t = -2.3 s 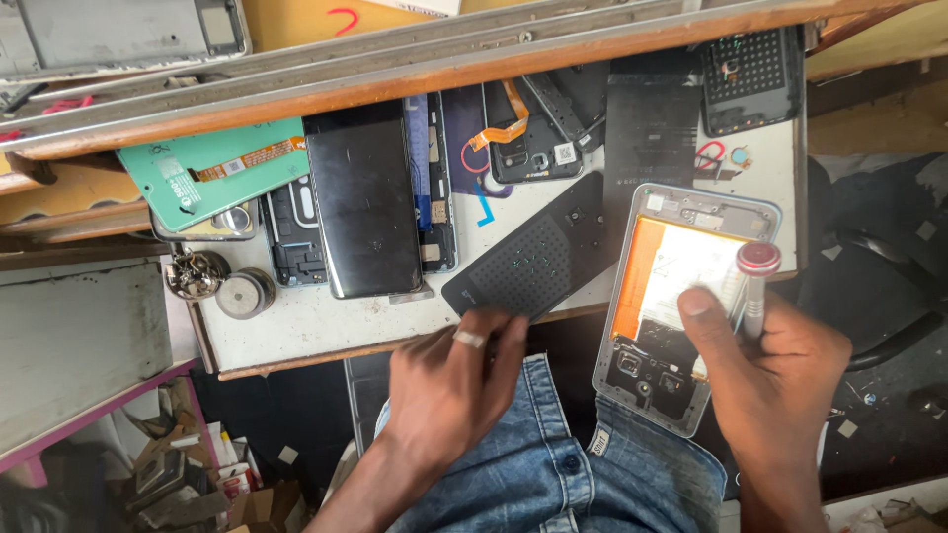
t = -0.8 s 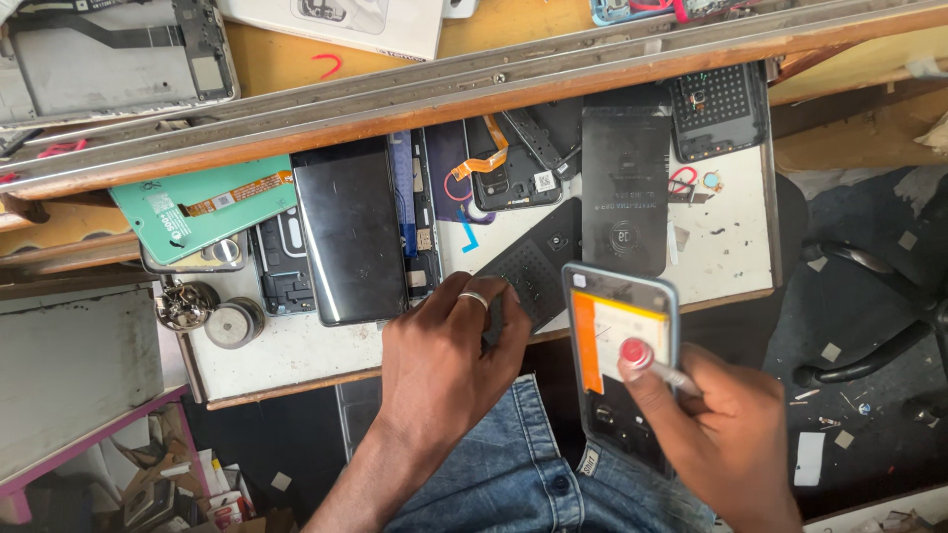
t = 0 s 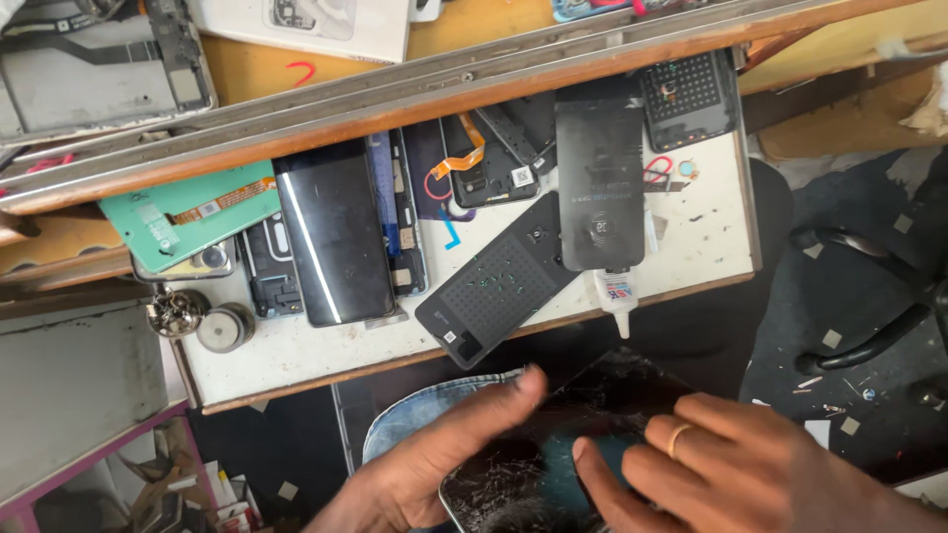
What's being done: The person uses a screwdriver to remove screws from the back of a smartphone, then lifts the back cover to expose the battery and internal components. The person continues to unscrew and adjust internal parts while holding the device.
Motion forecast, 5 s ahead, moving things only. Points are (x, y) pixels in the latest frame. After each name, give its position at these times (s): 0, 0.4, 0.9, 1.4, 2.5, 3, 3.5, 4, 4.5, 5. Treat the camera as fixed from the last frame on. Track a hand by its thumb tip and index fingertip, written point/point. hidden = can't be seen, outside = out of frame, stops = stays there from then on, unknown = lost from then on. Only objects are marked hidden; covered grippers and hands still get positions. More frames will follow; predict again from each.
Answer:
light blue smartphone with cracked screen: (570, 459) (549, 358) (475, 327) (482, 354) (534, 363) (546, 360) (564, 365) (563, 362) (562, 359) (577, 368)
silver screwdriver with red cap: (683, 406) (708, 439) (723, 181) (675, 174) stops
small metal pry blade: hidden hidden hidden hidden (712, 272) (653, 328) (613, 355) (612, 339) (610, 328) (616, 348)
left hand: (503, 374)/(531, 415) (508, 374)/(546, 353) (422, 350)/(465, 287) (450, 346)/(465, 311) (435, 275)/(571, 268) (528, 295)/(570, 287) (548, 305)/(551, 276) (563, 308)/(541, 277) (566, 311)/(538, 276) (553, 324)/(576, 283)
right hand: (637, 491)/(597, 449) (697, 437)/(709, 351) (709, 213)/(730, 189) (652, 265)/(658, 213) (713, 283)/(703, 267) (668, 331)/(661, 296) (626, 343)/(634, 315) (622, 331)/(637, 303) (619, 333)/(636, 309) (636, 331)/(633, 299)

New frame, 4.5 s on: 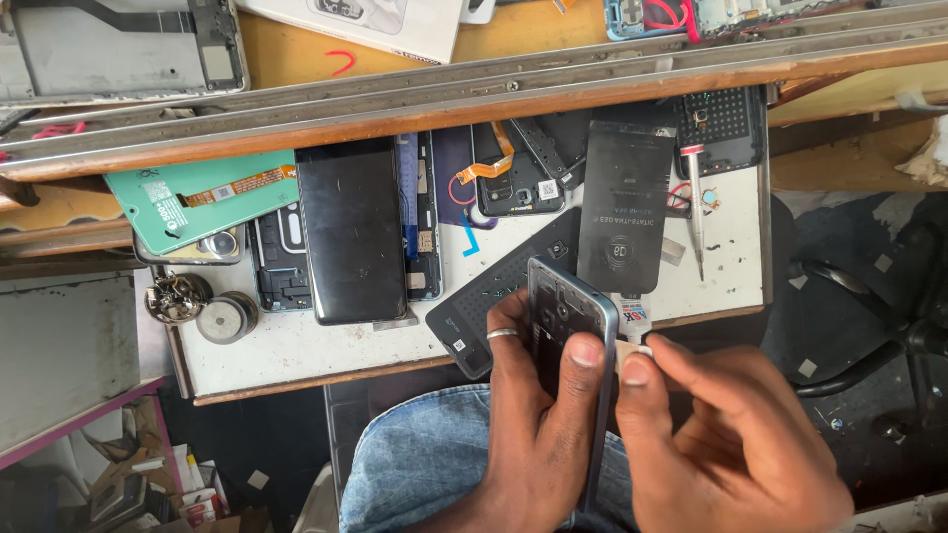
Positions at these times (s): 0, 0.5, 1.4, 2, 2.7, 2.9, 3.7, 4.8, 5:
light blue smartphone with cracked screen: (573, 385) (590, 396) (479, 360) (468, 351) (480, 350) (481, 349) (481, 344) (477, 316) (471, 311)
small metal pry blade: (628, 360) (629, 378) (615, 351) (605, 333) (627, 354) (627, 358) (620, 364) (639, 323) (642, 322)
left hand: (586, 339)/(552, 297) (573, 352)/(590, 308) (530, 353)/(434, 295) (519, 338)/(422, 285) (540, 352)/(430, 274) (531, 342)/(429, 271) (534, 338)/(424, 276) (532, 293)/(430, 246) (527, 291)/(427, 249)
right hand: (636, 366)/(656, 344) (651, 364)/(649, 331) (558, 354)/(570, 371) (551, 335)/(569, 302) (579, 348)/(614, 310) (584, 341)/(615, 308) (570, 329)/(588, 300) (562, 295)/(566, 269) (576, 295)/(569, 263)

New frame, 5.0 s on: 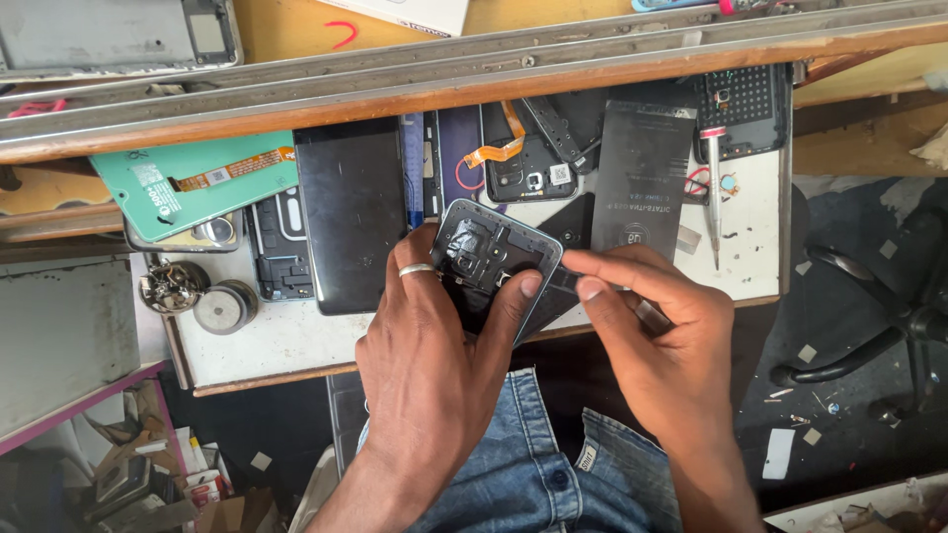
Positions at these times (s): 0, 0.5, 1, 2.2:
light blue smartphone with cracked screen: (474, 303) (444, 306) (422, 358) (505, 376)
small metal pry blade: (652, 315) (676, 291) hidden (639, 339)
small black SIM tray: (564, 281) (589, 251) (571, 245) (578, 243)
left hand: (533, 283)/(428, 238) (494, 262)/(409, 237) (402, 251)/(477, 260) (522, 343)/(547, 320)
right hand: (583, 287)/(576, 253) (605, 263)/(610, 239) (581, 259)/(584, 232) (643, 351)/(659, 307)

